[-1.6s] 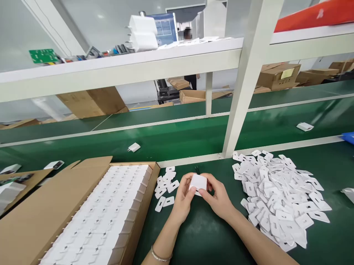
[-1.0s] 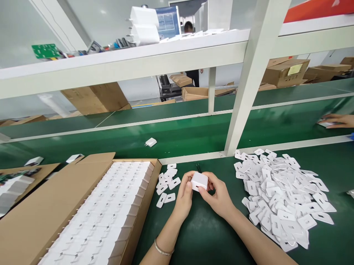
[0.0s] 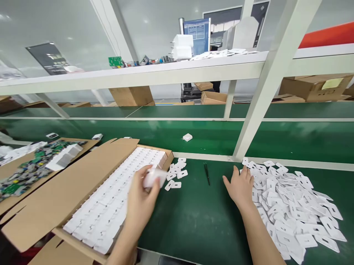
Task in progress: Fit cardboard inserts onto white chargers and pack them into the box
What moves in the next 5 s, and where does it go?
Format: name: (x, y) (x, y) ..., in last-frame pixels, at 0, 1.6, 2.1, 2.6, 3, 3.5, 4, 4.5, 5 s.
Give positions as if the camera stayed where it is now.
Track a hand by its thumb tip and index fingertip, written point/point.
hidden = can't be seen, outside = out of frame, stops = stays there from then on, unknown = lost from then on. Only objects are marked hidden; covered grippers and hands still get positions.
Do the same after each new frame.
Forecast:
white charger: (154, 177) hidden hidden hidden (119, 236) stops
white charger: (188, 137) (188, 137) (188, 137) (237, 139) (218, 159) (215, 159) stops
right hand: (226, 175)/(234, 168) (218, 184)/(223, 177) (214, 187)/(219, 178) (216, 186)/(218, 174) (218, 179)/(223, 172) (201, 177)/(204, 168) (107, 254)/(120, 228) (111, 248)/(113, 232) (112, 249)/(113, 234)

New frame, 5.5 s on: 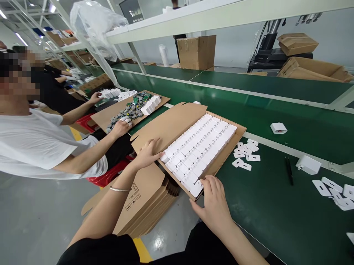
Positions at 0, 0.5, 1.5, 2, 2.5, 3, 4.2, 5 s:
white charger: (196, 188) (196, 188) (196, 188) (196, 188) (197, 187) (193, 179) hidden hidden
white charger: (197, 103) (197, 103) (197, 103) (197, 103) (197, 103) (197, 103) (197, 103) (288, 149)
left hand: (164, 151)/(160, 138) (168, 159)/(165, 140) (175, 166)/(168, 140) (175, 168)/(168, 141) (174, 168)/(170, 141) (197, 192)/(198, 156) (187, 193)/(190, 178) unknown
right hand: (194, 195)/(198, 184) (194, 195)/(198, 184) (193, 195)/(197, 184) (194, 188)/(201, 185) (196, 192)/(202, 190) (208, 166)/(213, 162) (188, 192)/(195, 182) unknown

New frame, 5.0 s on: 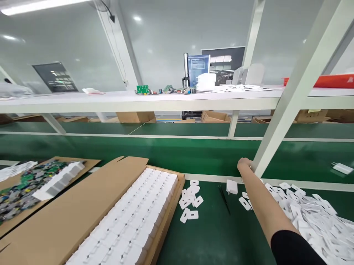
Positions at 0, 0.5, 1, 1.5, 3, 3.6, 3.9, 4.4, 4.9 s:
white charger: (197, 185) (226, 196) (221, 208) (228, 211) (217, 209) (217, 209) (237, 232) (224, 213) (225, 209)
white slotted insert: (244, 203) (242, 203) (239, 204) (239, 208) (215, 208) (216, 208) (234, 234) (222, 215) (225, 214)

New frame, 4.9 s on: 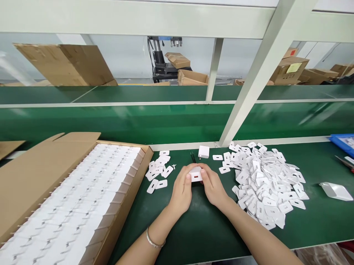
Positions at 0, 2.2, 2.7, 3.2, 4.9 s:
white charger: (195, 174) (168, 188) (88, 241) (65, 260) (91, 249)
left hand: (189, 173)/(198, 167) (170, 202)/(161, 181) (102, 256)/(77, 235) outside/(53, 250) (201, 161)/(195, 151)

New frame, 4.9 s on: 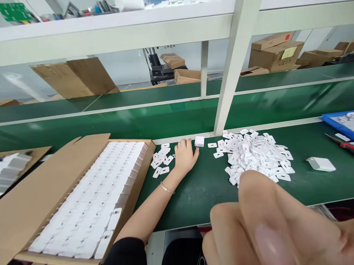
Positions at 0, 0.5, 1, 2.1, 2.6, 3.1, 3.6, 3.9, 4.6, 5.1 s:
white charger: (200, 141) (202, 140) (183, 155) (181, 163) (180, 161) (184, 158) (188, 160) (189, 162) (189, 157) (189, 158)
white slotted insert: (218, 155) (218, 155) (218, 155) (212, 159) (208, 162) (208, 161) (202, 155) (192, 161) (190, 163) (190, 164)
left hand: (196, 147)/(191, 140) (201, 142)/(199, 132) (187, 159)/(178, 149) (186, 164)/(184, 159) (184, 163)/(184, 158) (179, 157)/(186, 154) (181, 155)/(190, 159) (185, 157)/(193, 159) (184, 161)/(190, 152) (185, 161)/(192, 155)

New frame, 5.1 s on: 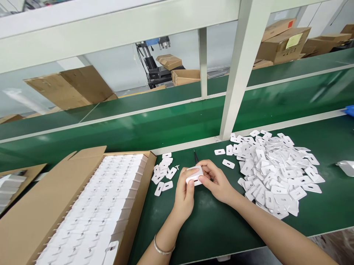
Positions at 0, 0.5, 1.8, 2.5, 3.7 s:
white charger: (195, 175) (196, 175) (183, 166) (124, 214) (123, 224)
left hand: (191, 179)/(199, 170) (189, 180)/(201, 171) (183, 166)/(177, 158) (125, 214)/(127, 204) (185, 177)/(179, 164)
right hand: (197, 176)/(195, 170) (197, 175)/(194, 170) (215, 165)/(212, 144) (212, 166)/(209, 157) (219, 164)/(214, 158)

